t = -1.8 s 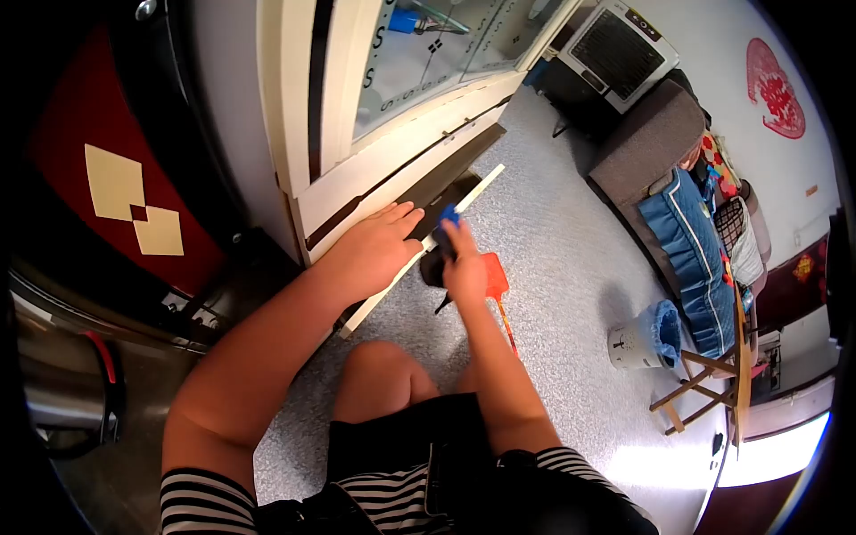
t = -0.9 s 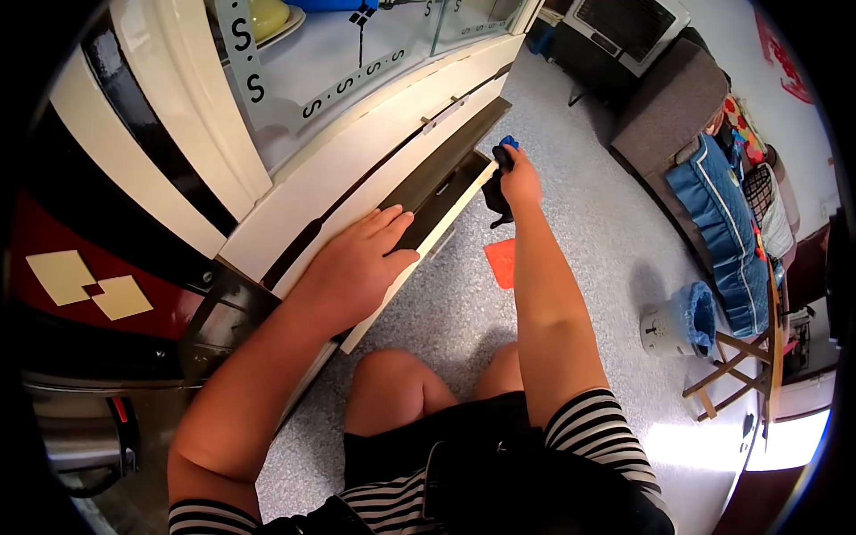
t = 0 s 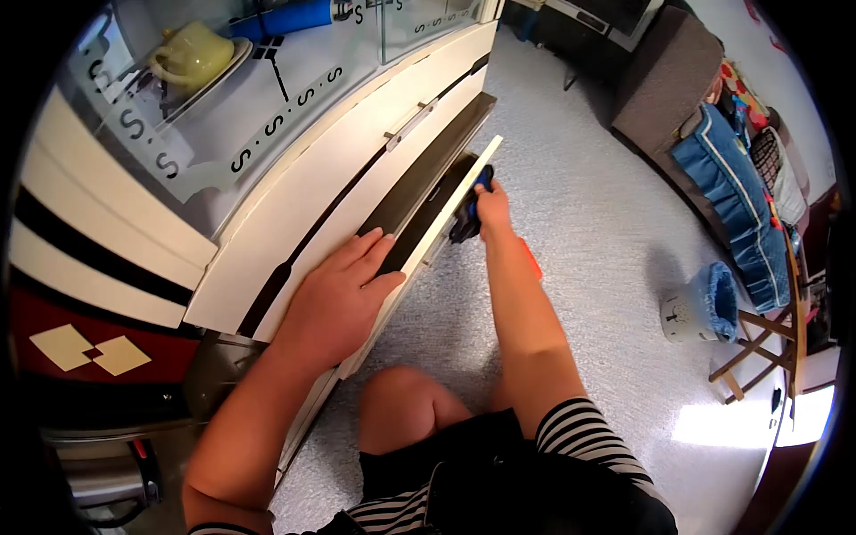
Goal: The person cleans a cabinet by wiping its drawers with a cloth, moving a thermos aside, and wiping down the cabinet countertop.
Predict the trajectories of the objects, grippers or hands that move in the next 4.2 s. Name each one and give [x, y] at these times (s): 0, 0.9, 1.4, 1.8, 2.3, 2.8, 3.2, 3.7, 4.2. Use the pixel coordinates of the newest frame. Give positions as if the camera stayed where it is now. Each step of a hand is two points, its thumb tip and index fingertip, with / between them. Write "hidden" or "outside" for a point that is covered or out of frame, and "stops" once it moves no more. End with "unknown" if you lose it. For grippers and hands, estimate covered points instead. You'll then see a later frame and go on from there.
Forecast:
blue and black cloth: [472, 205] [374, 353] [387, 325] [372, 353] [367, 361] [386, 334] [393, 319] [411, 296] [417, 284]
right hand: [475, 183]/[485, 177] [368, 348]/[380, 321] [381, 328]/[402, 294] [366, 358]/[386, 317] [360, 367]/[386, 325] [384, 325]/[395, 299] [393, 312]/[406, 289] [412, 286]/[422, 266] [416, 273]/[426, 254]

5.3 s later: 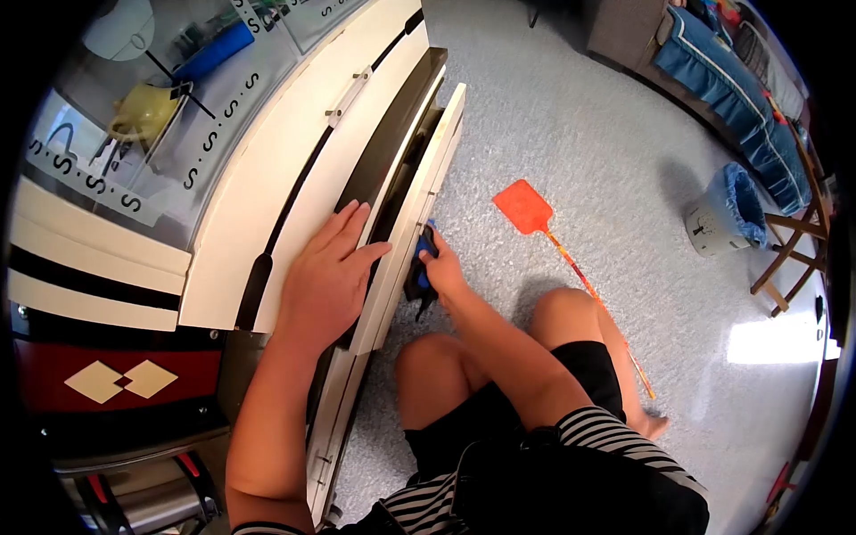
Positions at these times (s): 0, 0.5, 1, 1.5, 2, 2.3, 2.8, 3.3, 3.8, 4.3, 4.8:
blue and black cloth: [421, 261] [429, 240] [437, 212] [437, 205] [440, 200] [437, 210] [443, 201] [403, 95] [389, 122] [372, 154] [394, 116]
left hand: [362, 263]/[381, 246] [363, 262]/[382, 244] [356, 261]/[383, 242] [359, 257]/[381, 241] [360, 258]/[382, 244] [359, 261]/[384, 246] [357, 267]/[383, 248] [358, 261]/[381, 247] [346, 254]/[348, 207] [364, 253]/[371, 215] [365, 248]/[371, 211]
right hand: [421, 251]/[427, 224] [428, 230]/[435, 203] [434, 206]/[441, 176] [434, 202]/[441, 171] [438, 193]/[446, 166] [436, 204]/[444, 177] [441, 193]/[448, 173] [406, 109]/[402, 81] [348, 282]/[335, 255] [377, 162]/[372, 135] [395, 128]/[398, 102]

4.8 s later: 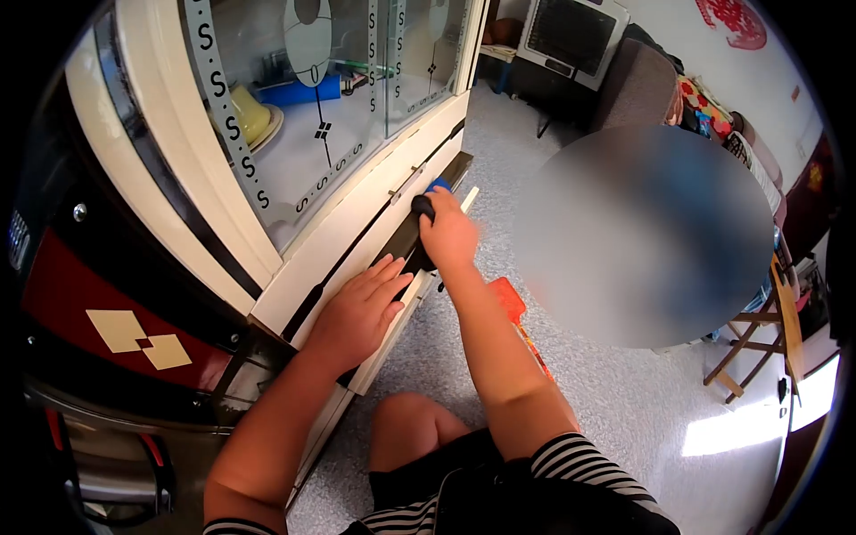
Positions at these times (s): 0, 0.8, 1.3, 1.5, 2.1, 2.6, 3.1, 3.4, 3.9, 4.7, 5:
blue and black cloth: [425, 206] [377, 350] [394, 257] [396, 252] [402, 246] [384, 353] [260, 376] [274, 368] [259, 443] [265, 476] [350, 452]
left hand: [396, 303]/[407, 277] [392, 307]/[402, 270] [398, 306]/[407, 264] [395, 304]/[405, 264] [394, 302]/[400, 260] [394, 392]/[337, 338] [282, 402]/[266, 376] [286, 398]/[277, 370] [278, 471]/[263, 447] [280, 509]/[274, 483] [355, 479]/[353, 454]
right hand: [424, 215]/[431, 195] [370, 308]/[372, 289] [384, 300]/[385, 261] [383, 296]/[382, 261] [386, 287]/[385, 258] [376, 345]/[375, 304] [345, 426]/[327, 399] [396, 438]/[377, 424] [445, 423]/[429, 418] [451, 421]/[437, 417] [448, 433]/[433, 423]

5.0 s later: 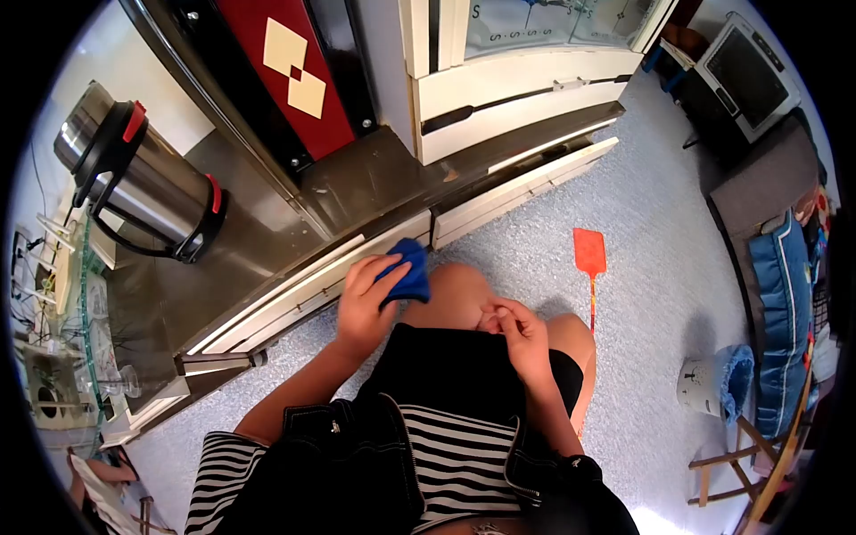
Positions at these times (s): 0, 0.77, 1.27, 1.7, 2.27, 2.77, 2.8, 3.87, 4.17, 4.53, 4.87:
blue and black cloth: [407, 270] [467, 307] [447, 254] [308, 308] [362, 295] [359, 288] [358, 288] [310, 304] [299, 310] [302, 305] [352, 274]
wide cream drawer: [314, 292] [312, 295] [322, 305] [315, 313] stops
left hand: [392, 302]/[410, 270] [304, 299]/[313, 301] [317, 317]/[324, 315] [327, 328]/[340, 328] [355, 268]/[334, 265] [349, 254]/[325, 251] [349, 254]/[325, 251] [351, 238]/[323, 240] [349, 243]/[322, 245] [285, 259]/[270, 264] [291, 256]/[277, 259]
right hand: [496, 311]/[488, 296] [477, 303]/[474, 287] [444, 272]/[446, 235] [331, 321]/[309, 295] [369, 301]/[354, 281] [373, 294]/[357, 266] [373, 294]/[358, 267] [312, 324]/[302, 299] [305, 331]/[293, 302] [315, 326]/[298, 298] [358, 295]/[349, 267]

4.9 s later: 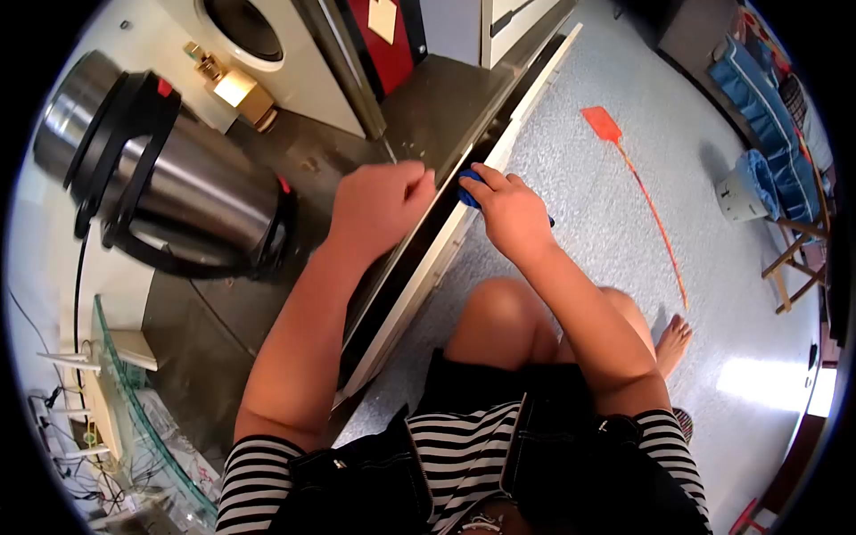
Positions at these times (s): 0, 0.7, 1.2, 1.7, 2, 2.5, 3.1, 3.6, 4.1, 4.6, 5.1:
blue and black cloth: [472, 189] [412, 278] [481, 179] [499, 146] [474, 183] [487, 174] [456, 210] [446, 240] [453, 238] [394, 325] [391, 321]
wide cream drawer: [428, 274] [428, 274] [428, 274] [428, 274] [423, 261] [412, 247] [419, 250] [422, 247] [417, 263] stops
left hand: [428, 176]/[406, 192] [419, 198]/[391, 216] [401, 207]/[373, 225] [397, 206]/[367, 226] [397, 204]/[365, 225] [401, 200]/[378, 220] stops
right hand: [488, 206]/[466, 183] [429, 292]/[403, 272] [495, 206]/[473, 170] [517, 169]/[495, 139] [467, 222]/[483, 169] [480, 180]/[500, 156] [453, 224]/[471, 187] [447, 235]/[462, 200] [458, 224]/[468, 201] [394, 329]/[413, 287] [387, 332]/[409, 282]

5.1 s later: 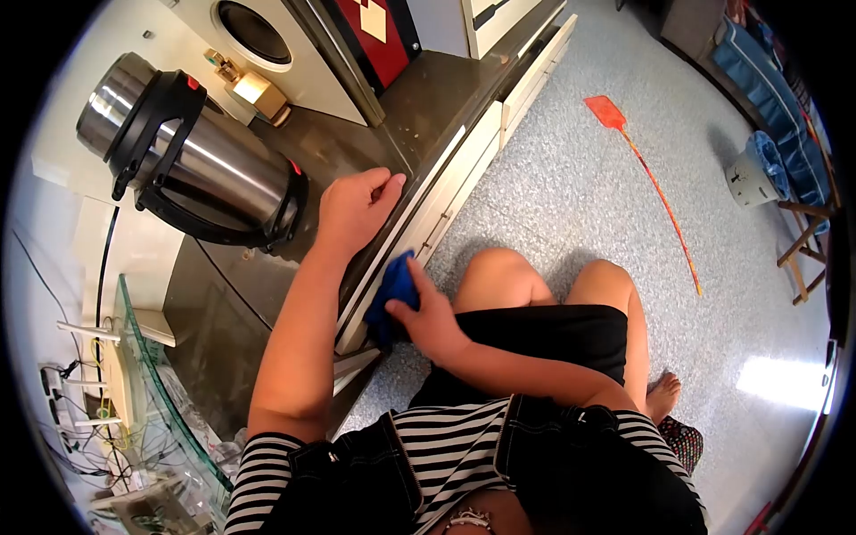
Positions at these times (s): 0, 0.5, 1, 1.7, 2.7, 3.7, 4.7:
blue and black cloth: [393, 294] [427, 127] [392, 183] [414, 140] [369, 209] [372, 185] [374, 175]
steel thermos with black handle: [195, 158] [195, 158] [195, 158] [195, 158] [195, 158] [195, 158] [96, 242]
left hand: [399, 179]/[378, 196] [353, 152]/[348, 184] [355, 151]/[351, 181] [354, 151]/[343, 182] [355, 151]/[341, 181] [346, 153]/[333, 179] [53, 340]/[81, 346]
right hand: [389, 304]/[411, 258] [456, 144]/[427, 123] [407, 215]/[381, 189] [429, 165]/[409, 144] [384, 242]/[361, 225] [390, 192]/[370, 176] [390, 185]/[373, 173]

